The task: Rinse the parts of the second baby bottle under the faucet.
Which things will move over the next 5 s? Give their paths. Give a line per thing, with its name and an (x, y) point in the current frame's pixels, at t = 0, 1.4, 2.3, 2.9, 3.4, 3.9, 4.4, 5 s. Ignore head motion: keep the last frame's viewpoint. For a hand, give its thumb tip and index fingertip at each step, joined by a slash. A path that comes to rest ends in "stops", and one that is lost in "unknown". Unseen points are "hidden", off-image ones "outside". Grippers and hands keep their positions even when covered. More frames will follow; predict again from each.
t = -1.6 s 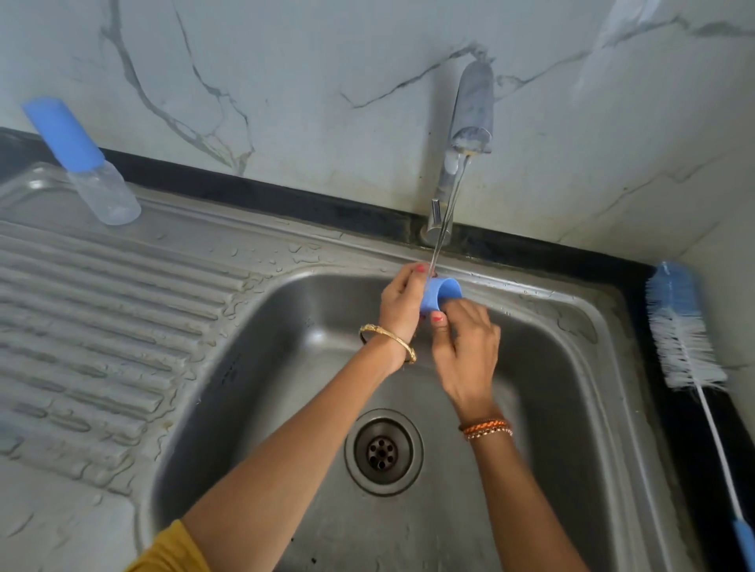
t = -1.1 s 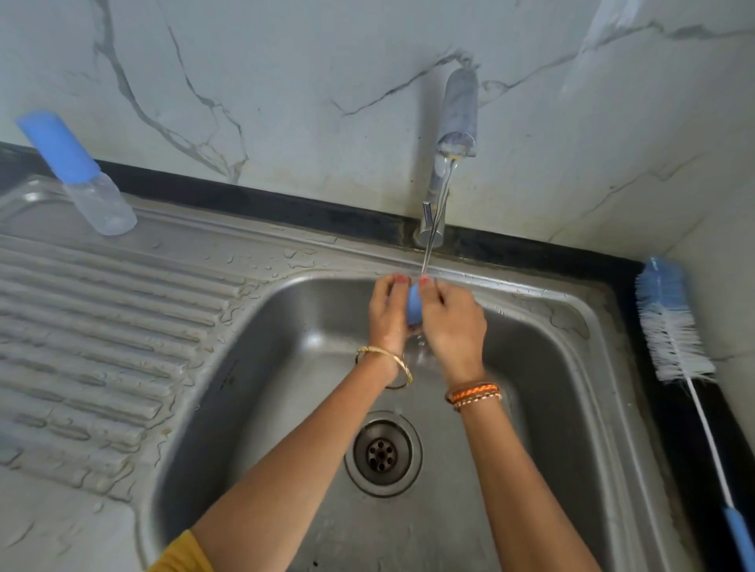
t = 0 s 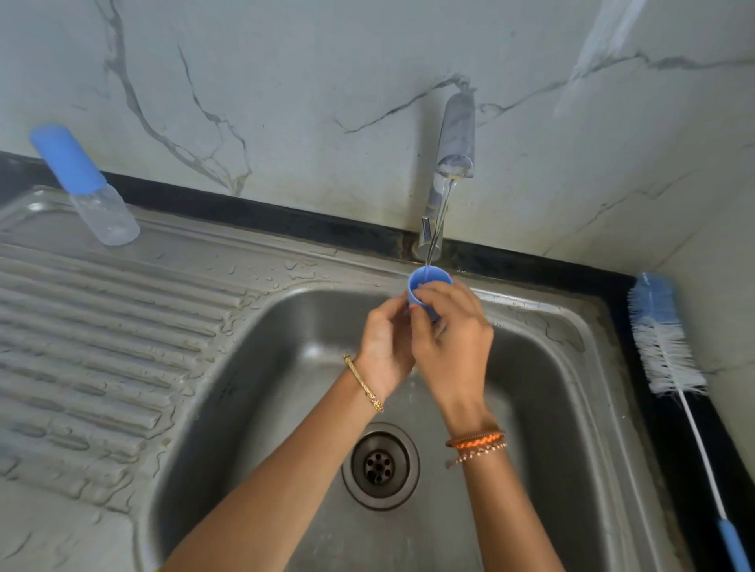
light blue bottle cap: (429, 289) (405, 366) (192, 350) outside outside stops
left hand: (412, 299)/(437, 296) (332, 422)/(342, 377) (96, 401)/(102, 386) outside outside outside (304, 458)/(290, 391) (390, 345)/(383, 331)
right hand: (417, 304)/(411, 292) (378, 374)/(390, 333) (166, 372)/(200, 311) outside outside outside (306, 492)/(316, 430) (411, 229)/(443, 266)

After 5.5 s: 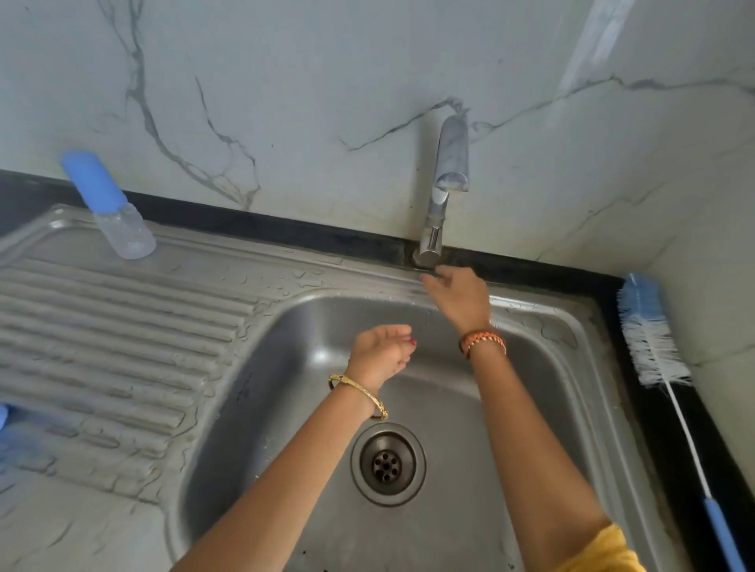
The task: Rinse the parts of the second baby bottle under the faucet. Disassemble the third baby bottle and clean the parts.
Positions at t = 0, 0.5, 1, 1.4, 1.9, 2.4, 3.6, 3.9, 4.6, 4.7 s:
clear baby bottle body: (126, 231) (126, 231) (126, 231) (126, 231) (126, 231) (130, 230) (342, 391) (346, 411) (324, 421) (329, 417)
light blue bottle cap: (92, 179) (92, 179) (92, 179) (92, 179) (92, 179) (104, 179) (392, 441) (399, 467) (356, 497) (361, 483)
left hand: (411, 342)/(412, 329) (349, 428)/(351, 417) (304, 385)/(307, 360) (120, 242)/(119, 217) (122, 241)/(75, 232) (154, 241)/(121, 225) (347, 412)/(337, 360) (341, 392)/(341, 377) (326, 388)/(321, 392) (324, 380)/(319, 389)
right hand: (426, 272)/(432, 279) (401, 416)/(387, 415) (321, 434)/(335, 377) (178, 241)/(191, 223) (98, 209)/(156, 192) (99, 191)/(126, 180) (420, 396)/(412, 410) (408, 428)/(405, 430) (351, 488)/(365, 457) (365, 467)/(377, 431)

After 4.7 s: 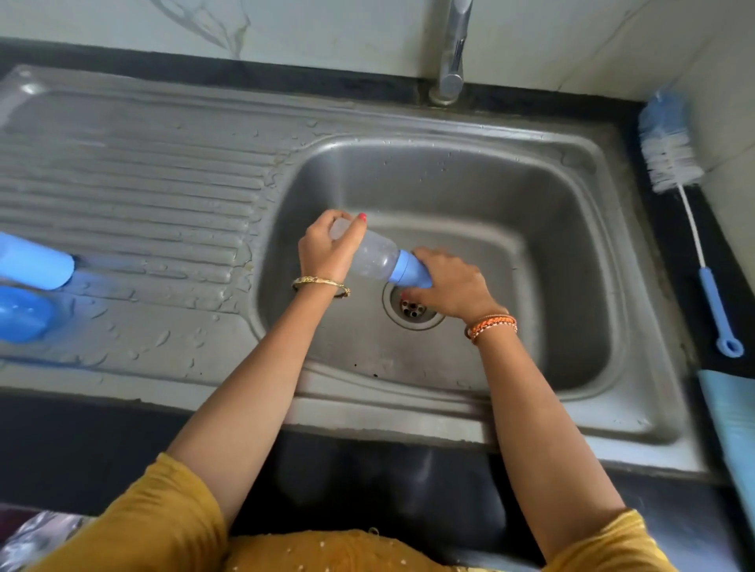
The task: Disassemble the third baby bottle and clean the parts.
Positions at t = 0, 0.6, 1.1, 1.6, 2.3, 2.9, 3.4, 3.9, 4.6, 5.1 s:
clear baby bottle body: (367, 251) (370, 254) (351, 252) (373, 265) (397, 272) (384, 265) (372, 249) (381, 262) (374, 306) hidden
light blue bottle cap: (415, 272) (414, 284) (480, 244) (437, 337) (457, 308) stops
blue bottle collar ring: hidden hidden (386, 245) (412, 270) (428, 293) (423, 274) (410, 245) (424, 283) (455, 270) (434, 251)
clear silicone bottle nipple: hidden hidden (408, 240) (432, 273) hidden hidden (437, 248) (445, 294) (444, 278) (444, 267)
left hand: (360, 214)/(356, 223) (365, 210)/(358, 217) (337, 227)/(341, 245) (365, 230)/(361, 254) (395, 237)/(393, 242) (368, 220)/(366, 247) (347, 217)/(353, 236) (357, 217)/(365, 237) (360, 265)/(339, 276) (428, 266)/(425, 236)
right hand: (404, 288)/(410, 261) (392, 310)/(408, 269) (493, 249)/(479, 222) (423, 362)/(428, 326) (404, 325)/(412, 308) (407, 251)/(432, 225) (408, 269)/(425, 205) (406, 264)/(414, 268) (427, 275)/(451, 263) (444, 224)/(425, 250)

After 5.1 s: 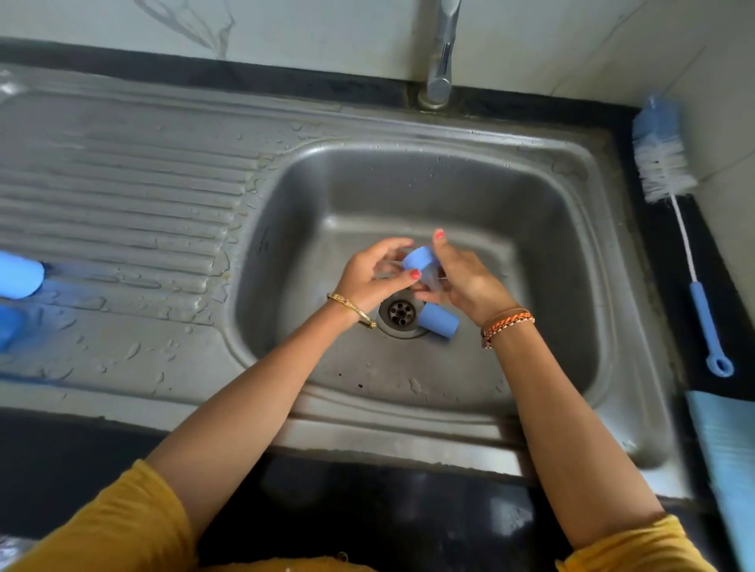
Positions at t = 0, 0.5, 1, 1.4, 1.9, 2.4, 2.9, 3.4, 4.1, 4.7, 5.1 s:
blue bottle collar ring: (419, 261) (406, 256) (413, 258) (412, 259) (405, 259) (417, 262) (404, 256) (413, 259) (418, 272) (406, 359) (405, 359)
clear silicone bottle nipple: (429, 277) (403, 266) (414, 263) (419, 265) (410, 262) (420, 262) (404, 259) (408, 264) (374, 258) hidden hidden
left hand: (413, 276)/(410, 245) (396, 250)/(397, 225) (415, 269)/(413, 243) (423, 267)/(419, 238) (412, 261)/(406, 242) (410, 269)/(417, 240) (399, 250)/(402, 243) (392, 246)/(402, 234) (389, 261)/(380, 248) (363, 346)/(363, 329) (364, 340)/(366, 314)
right hand: (429, 233)/(410, 259) (409, 257)/(404, 250) (414, 259)/(411, 258) (412, 259)/(400, 259) (407, 258)/(395, 260) (423, 255)/(412, 269) (403, 249)/(389, 252) (411, 260)/(410, 257) (418, 283)/(404, 267) (406, 356)/(409, 343) (414, 322)/(413, 320)

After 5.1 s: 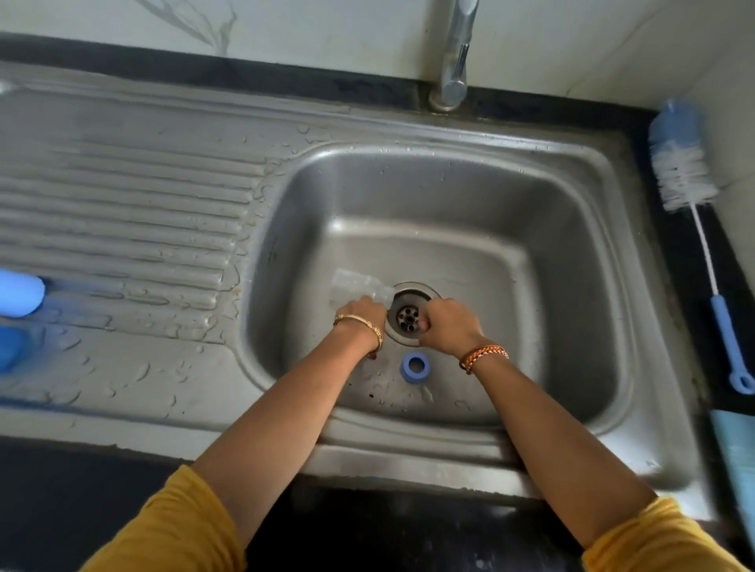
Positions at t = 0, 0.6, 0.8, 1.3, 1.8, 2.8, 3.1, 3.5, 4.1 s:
clear baby bottle body: (360, 288) (360, 288) (360, 288) (360, 288) (361, 290) (348, 207) (317, 195) (273, 177) (311, 171)
blue and white bottle brush: (702, 236) (702, 236) (702, 236) (702, 236) (653, 218) (523, 262) (520, 260) (500, 250) (449, 266)
left hand: (374, 349)/(375, 322) (372, 330)/(392, 325) (383, 325)/(398, 299) (386, 316)/(406, 282) (377, 316)/(383, 266) (343, 212)/(315, 207) (291, 187)/(289, 190) (250, 165)/(242, 163) (303, 148)/(275, 134)
right hand: (426, 331)/(425, 331) (439, 325)/(430, 321) (489, 305)/(494, 277) (649, 301)/(687, 270) (683, 306)/(685, 261) (578, 290)/(594, 315) (591, 298)/(595, 321) (581, 284)/(583, 302) (506, 297)/(513, 318)

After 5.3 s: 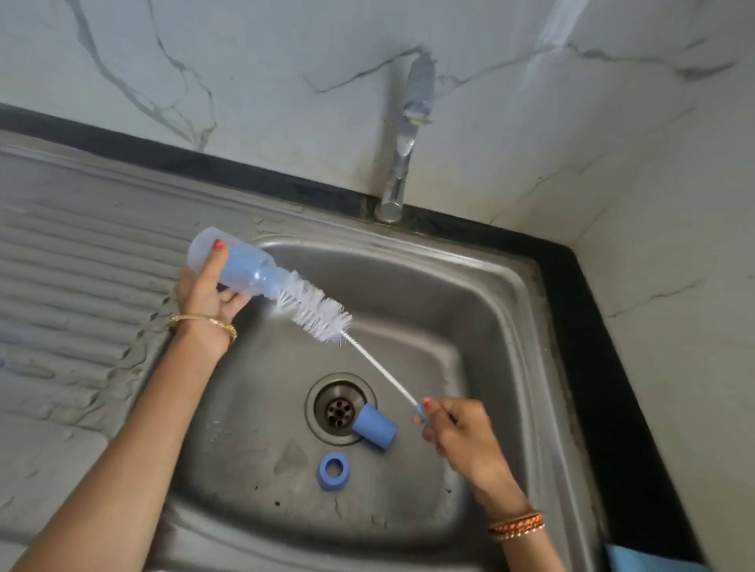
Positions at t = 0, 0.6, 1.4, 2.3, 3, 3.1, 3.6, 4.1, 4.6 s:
clear baby bottle body: (236, 263) (235, 268) (224, 257) (240, 260) (231, 248) (231, 255) (230, 249) stops
blue and white bottle brush: (361, 349) (368, 345) (349, 352) (353, 364) (355, 356) (356, 355) (353, 343) (353, 359) (362, 349)
left hand: (224, 243)/(215, 244) (227, 244)/(216, 249) (207, 243)/(208, 249) (225, 242)/(231, 239) (216, 238)/(219, 231) (217, 241)/(216, 234) (201, 240)/(221, 239) (217, 237)/(217, 230) (201, 231)/(215, 226)
right hand: (423, 395)/(415, 425) (439, 383)/(450, 402) (412, 404)/(419, 432) (417, 400)/(428, 441) (420, 396)/(415, 430) (411, 394)/(422, 415) (419, 396)/(418, 433) (414, 403)/(412, 431) (418, 404)/(422, 432)

